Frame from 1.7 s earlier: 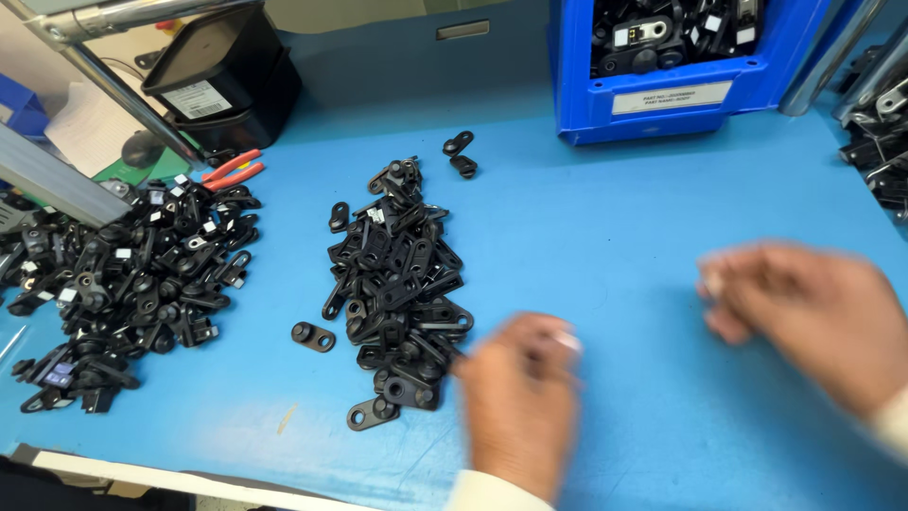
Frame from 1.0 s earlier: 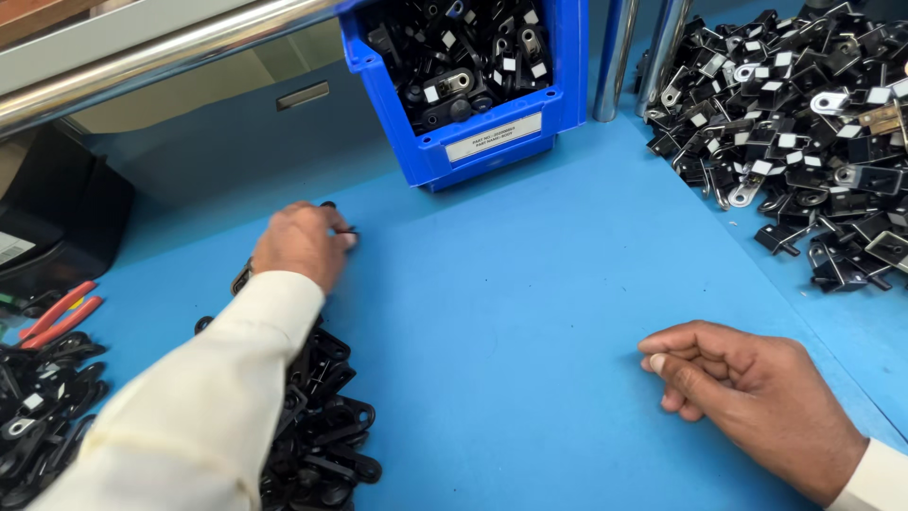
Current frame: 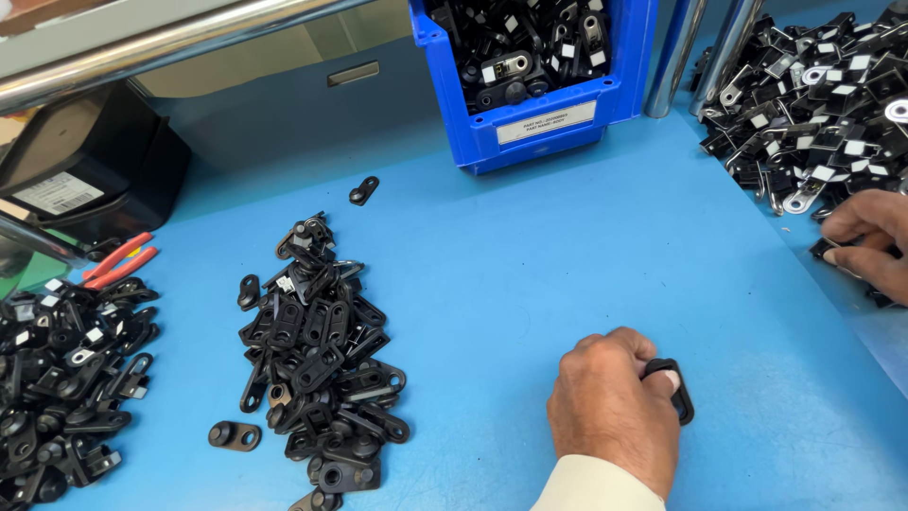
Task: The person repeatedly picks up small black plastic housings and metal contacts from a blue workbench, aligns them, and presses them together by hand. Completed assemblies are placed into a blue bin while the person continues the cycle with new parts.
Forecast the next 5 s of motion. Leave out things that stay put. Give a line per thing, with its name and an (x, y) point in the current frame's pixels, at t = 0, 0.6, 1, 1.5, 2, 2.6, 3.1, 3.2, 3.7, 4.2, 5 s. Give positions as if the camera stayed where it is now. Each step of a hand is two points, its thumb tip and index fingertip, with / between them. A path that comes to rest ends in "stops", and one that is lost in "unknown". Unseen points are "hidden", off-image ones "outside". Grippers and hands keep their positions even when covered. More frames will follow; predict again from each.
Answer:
black oval plastic housing: (671, 389) (666, 394) (664, 391) (672, 387) (699, 372) (709, 377) (707, 376) (703, 373) (714, 355) (682, 337) (669, 338)
metal contact with black and white block: (827, 251) (833, 255) (796, 275) (766, 305) (734, 345) (724, 354) (716, 357) (715, 361) (717, 345) (705, 339) (680, 331)
left hand: (656, 378)/(648, 365) (654, 388)/(636, 373) (650, 381)/(644, 380) (658, 375)/(646, 376) (669, 349)/(662, 370) (675, 357)/(674, 375) (672, 359)/(673, 374) (669, 360)/(675, 375) (699, 380)/(684, 369) (698, 369)/(660, 333) (668, 352)/(650, 323)
right hand: (820, 253)/(816, 232) (811, 271)/(813, 264) (789, 288)/(787, 264) (755, 319)/(759, 284) (740, 367)/(746, 337) (723, 373)/(727, 350) (715, 376)/(722, 354) (708, 376)/(717, 349) (710, 364)/(703, 336) (719, 335)/(709, 336) (705, 330)/(700, 346)

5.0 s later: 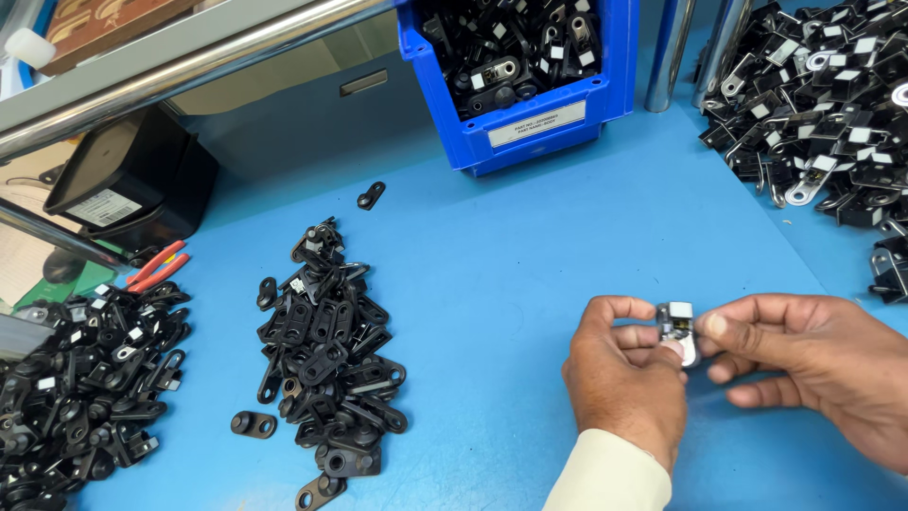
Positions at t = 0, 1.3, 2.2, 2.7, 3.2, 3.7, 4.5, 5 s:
black oval plastic housing: (674, 334) (677, 361) (686, 351) (678, 346) (682, 335) (674, 332) (675, 316) (679, 319)
metal contact with black and white block: (681, 326) (680, 354) (692, 344) (686, 342) (679, 328) (668, 331) (672, 322) (686, 320)
left hand: (672, 348)/(655, 319) (677, 373)/(664, 341) (694, 369)/(673, 327) (678, 370)/(667, 332) (692, 349)/(668, 308) (694, 340)/(643, 317) (692, 318)/(667, 304) (675, 318)/(677, 319)
right hand: (717, 325)/(714, 342) (709, 337)/(703, 360) (713, 359)/(714, 371) (716, 356)/(708, 367) (708, 357)/(709, 366) (714, 335)/(698, 335) (721, 312)/(701, 322) (713, 319)/(697, 337)

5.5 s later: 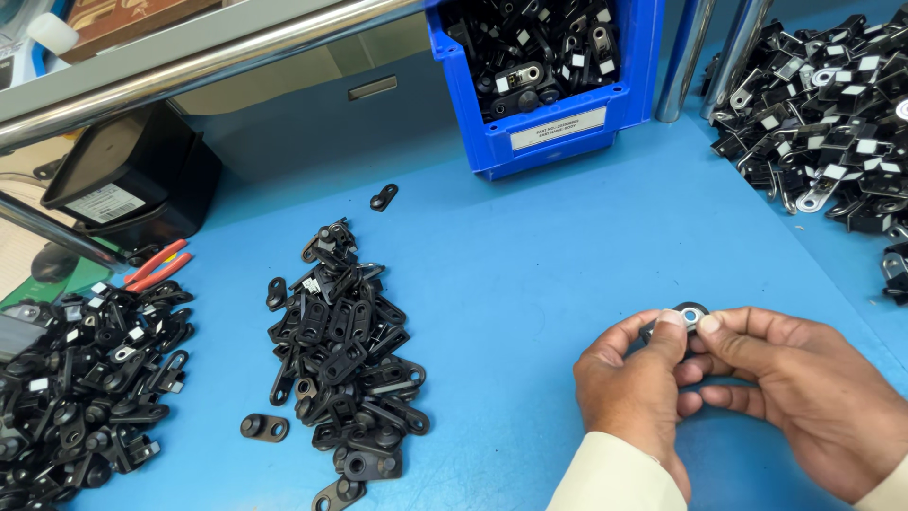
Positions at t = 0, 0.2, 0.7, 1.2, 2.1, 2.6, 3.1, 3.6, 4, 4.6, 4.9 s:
black oval plastic housing: (677, 321) (684, 318) (662, 316) (676, 327) (579, 143) hidden hidden hidden hidden hidden hidden
black oval plastic housing: (383, 197) (383, 197) (383, 197) (383, 197) (383, 197) (383, 197) (406, 190) (642, 320) (670, 361) (667, 361) (672, 369)
metal contact with black and white block: (685, 321) (689, 318) (669, 312) (678, 313) (574, 128) hidden hidden hidden hidden hidden hidden
metal contact with black and white block: hidden hidden hidden hidden hidden hidden outside (815, 297) (795, 271) (779, 304) (762, 313)
left hand: (674, 320)/(678, 323) (684, 321)/(685, 321) (671, 311)/(653, 312) (689, 354)/(661, 316) (638, 367)/(623, 344) (420, 221)/(439, 213) (414, 199)/(393, 172) (660, 319)/(647, 314) (649, 367)/(624, 330) (662, 355)/(647, 348) (663, 358)/(652, 354)
right hand: (711, 326)/(689, 343) (706, 326)/(688, 339) (726, 323)/(706, 323) (721, 312)/(700, 322) (616, 109)/(610, 107) (755, 328)/(738, 320) outside (861, 318)/(831, 294) (785, 288)/(808, 260) (765, 330)/(785, 291) (762, 334)/(770, 304)

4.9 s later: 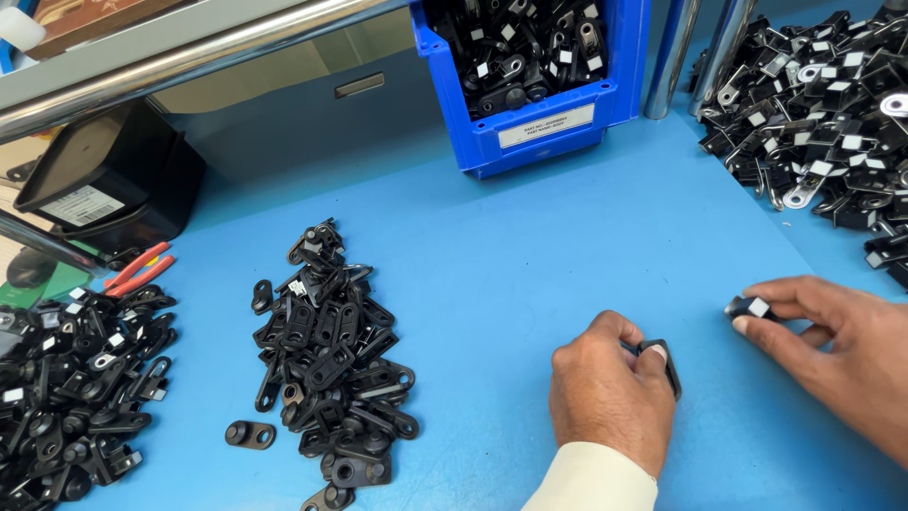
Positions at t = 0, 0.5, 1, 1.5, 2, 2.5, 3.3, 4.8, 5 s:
black oval plastic housing: (663, 366) (682, 372) (700, 371) (699, 359) (703, 355) (685, 339) (705, 353) (685, 351) (684, 350)
metal contact with black and white block: (751, 308) (745, 313) (714, 351) (713, 361) (716, 341) (703, 338) (706, 347) (690, 345) (687, 345)
left hand: (653, 355)/(642, 351) (653, 354)/(649, 363) (670, 348)/(668, 363) (678, 346)/(680, 360) (694, 353)/(689, 331) (686, 363)/(661, 328) (722, 374)/(689, 332) (699, 366)/(673, 328) (695, 363)/(672, 323)
right hand: (751, 330)/(758, 299) (745, 332)/(753, 302) (721, 371)/(722, 344) (713, 382)/(713, 343) (714, 357)/(710, 333) (719, 336)/(715, 335) (712, 343)/(724, 373) (715, 348)/(705, 368) (722, 360)/(710, 363)

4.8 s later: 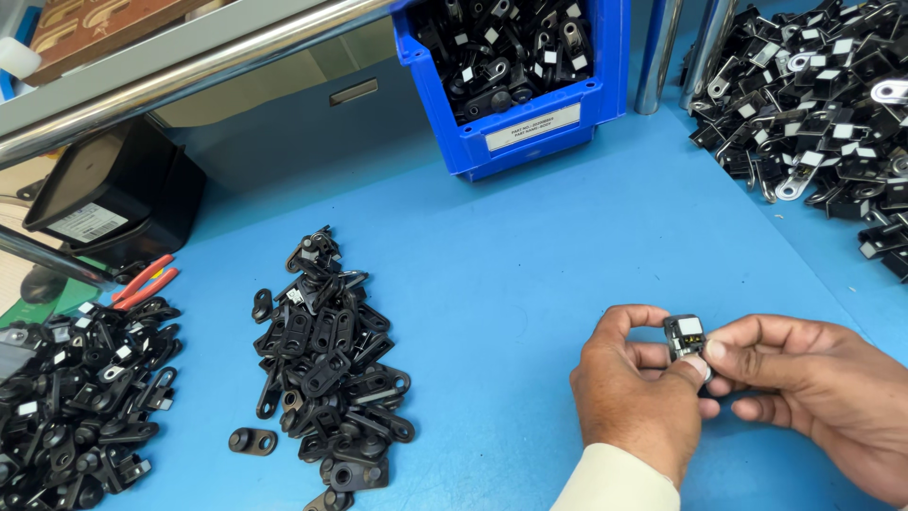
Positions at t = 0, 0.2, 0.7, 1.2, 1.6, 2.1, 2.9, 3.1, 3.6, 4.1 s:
black oval plastic housing: (684, 346) (682, 345) (685, 329) (687, 329) (692, 319) (693, 315) (687, 316) (697, 315) (671, 296) (675, 320)
metal contact with black and white block: (690, 339) (687, 340) (692, 325) (680, 326) (690, 325) (699, 315) (695, 318) (703, 315) (679, 293) (675, 308)
left hand: (697, 361)/(670, 324) (693, 358)/(670, 318) (694, 350)/(675, 309) (710, 330)/(642, 298) (701, 314)/(674, 302) (685, 306)/(667, 309) (675, 305)/(654, 309) (681, 304)/(664, 311) (669, 286)/(645, 288) (648, 315)/(650, 311)
right hand: (716, 342)/(707, 362) (723, 354)/(712, 357) (725, 344)/(712, 356) (726, 334)/(716, 352) (733, 318)/(716, 329) (719, 322)/(711, 335) (733, 324)/(713, 337) (722, 321)/(709, 334) (727, 327)/(709, 324) (719, 304)/(706, 302)

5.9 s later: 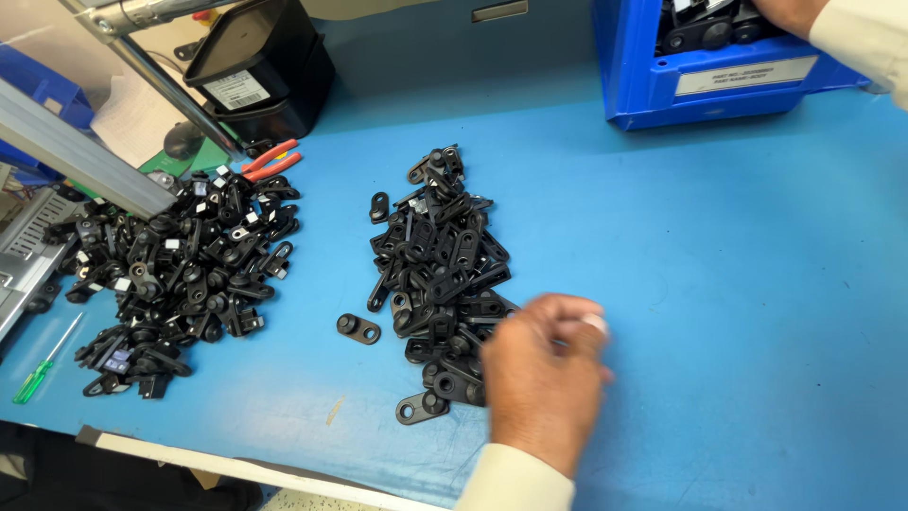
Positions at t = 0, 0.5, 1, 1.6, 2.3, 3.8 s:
black oval plastic housing: hidden hidden (648, 300) (724, 370) (759, 386) (818, 387)
metal contact with black and white block: hidden hidden hidden outside (843, 217) (827, 371)
left hand: (590, 328)/(593, 315) (449, 290)/(430, 261) (646, 307)/(627, 284) (713, 361)/(707, 342) (748, 370)/(742, 365) (784, 364)/(786, 385)

